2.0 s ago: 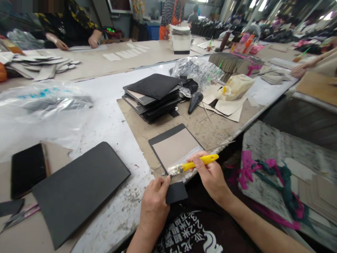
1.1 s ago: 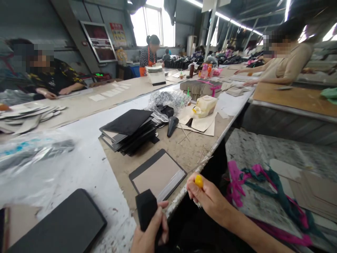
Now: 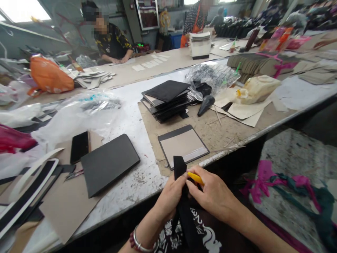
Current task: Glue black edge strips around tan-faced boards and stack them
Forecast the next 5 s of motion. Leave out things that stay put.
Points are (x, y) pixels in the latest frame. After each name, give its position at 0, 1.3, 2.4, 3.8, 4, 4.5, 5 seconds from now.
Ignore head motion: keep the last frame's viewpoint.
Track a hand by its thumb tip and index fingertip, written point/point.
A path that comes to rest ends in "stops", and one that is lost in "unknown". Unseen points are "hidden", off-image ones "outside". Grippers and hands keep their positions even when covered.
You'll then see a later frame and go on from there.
yellow-handled glue brush: (195, 179) (202, 167) (207, 144) stops
bunch of black strips: (181, 179) (153, 182) (163, 152) (166, 156) stops
left hand: (192, 174)/(193, 182) (169, 187)/(166, 184) (171, 159)/(168, 163) stops
right hand: (190, 181)/(189, 181) (195, 167)/(198, 173) (201, 146)/(202, 146) stops

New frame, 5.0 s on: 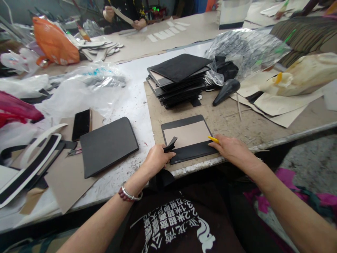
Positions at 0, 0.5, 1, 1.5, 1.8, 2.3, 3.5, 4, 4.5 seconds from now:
yellow-handled glue brush: (215, 141) (215, 141) (215, 140) (203, 154) (224, 151) (230, 152) (237, 141) (249, 74) (229, 62)
tan-faced black board: (187, 136) (187, 136) (187, 136) (187, 136) (187, 136) (187, 136) (183, 130) (192, 80) (180, 66)
bunch of black strips: (168, 147) (168, 147) (169, 147) (170, 146) (171, 146) (171, 145) (142, 144) (146, 139) (149, 134)
black edge strip: (193, 151) (191, 152) (191, 151) (185, 154) (189, 153) (192, 151) (186, 151) (196, 100) (187, 76)
left hand: (174, 154)/(171, 155) (174, 154)/(169, 156) (173, 155)/(170, 156) (174, 155)/(171, 155) (174, 155)/(172, 155) (173, 154)/(172, 153) (157, 148)/(160, 149) unknown
right hand: (210, 143)/(214, 143) (210, 143)/(214, 143) (212, 143)/(217, 143) (193, 146)/(191, 147) (209, 143)/(211, 144) (214, 144)/(218, 146) (212, 134)/(218, 144) (225, 71)/(233, 88) (214, 69)/(220, 77)

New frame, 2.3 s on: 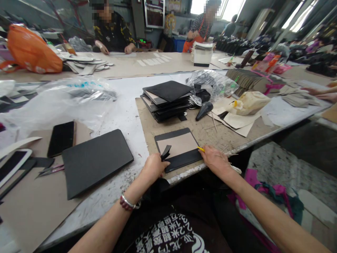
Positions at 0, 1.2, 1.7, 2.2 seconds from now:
yellow-handled glue brush: (213, 157) (219, 145) (220, 101) (207, 92)
tan-faced black board: (178, 146) (179, 140) (185, 102) (172, 90)
bunch of black strips: (165, 155) (144, 152) (145, 148) (146, 145)
black edge strip: (184, 160) (181, 157) (188, 116) (178, 97)
left hand: (168, 163)/(166, 162) (160, 154)/(159, 157) unknown
right hand: (201, 151)/(204, 153) (203, 140)/(206, 148) (207, 98)/(212, 109) (197, 95)/(202, 101)

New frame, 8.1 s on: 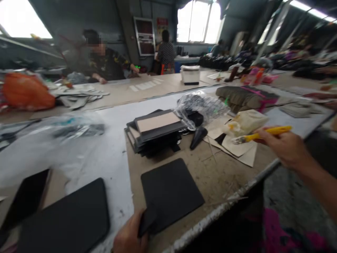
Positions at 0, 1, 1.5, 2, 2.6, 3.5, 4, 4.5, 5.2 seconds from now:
yellow-handled glue brush: (263, 134) (161, 189) (180, 217) (217, 197) (202, 172) (188, 185) (162, 202) (170, 219) (221, 197)
bunch of black strips: (147, 221) outside outside outside outside outside outside outside outside
left hand: (142, 222)/(147, 210) (139, 246)/(149, 235) (144, 247)/(151, 237) (143, 248)/(151, 237) (144, 252)/(150, 235) (146, 247)/(151, 238) (143, 245)/(152, 237) (145, 244)/(151, 238) (142, 249)/(151, 238)
right hand: (252, 130)/(251, 135) (157, 186)/(161, 185) (178, 211)/(180, 210) (215, 192)/(215, 191) (197, 167)/(197, 168) (186, 182)/(187, 182) (156, 196)/(159, 198) (166, 214)/(167, 216) (219, 190)/(219, 192)

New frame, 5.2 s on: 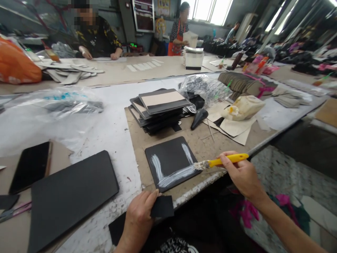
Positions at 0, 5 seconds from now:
yellow-handled glue brush: (221, 161) (209, 175)
right hand: (220, 155)/(218, 158) (202, 174)/(200, 178)

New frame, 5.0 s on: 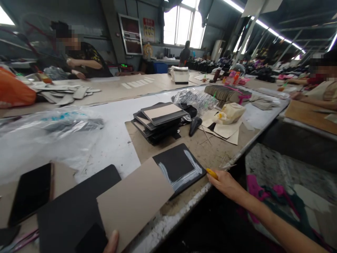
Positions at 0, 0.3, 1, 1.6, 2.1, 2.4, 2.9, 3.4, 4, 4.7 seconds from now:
yellow-handled glue brush: (213, 174) (212, 170) (203, 156) (201, 160) stops
bunch of black strips: hidden (103, 229) (143, 188) (158, 183) stops
tan cardboard sheet: hidden (143, 190) (175, 165) (180, 168) stops
right hand: (207, 174)/(206, 179) (204, 170)/(203, 175) (196, 158)/(200, 162) (197, 162)/(199, 163) stops

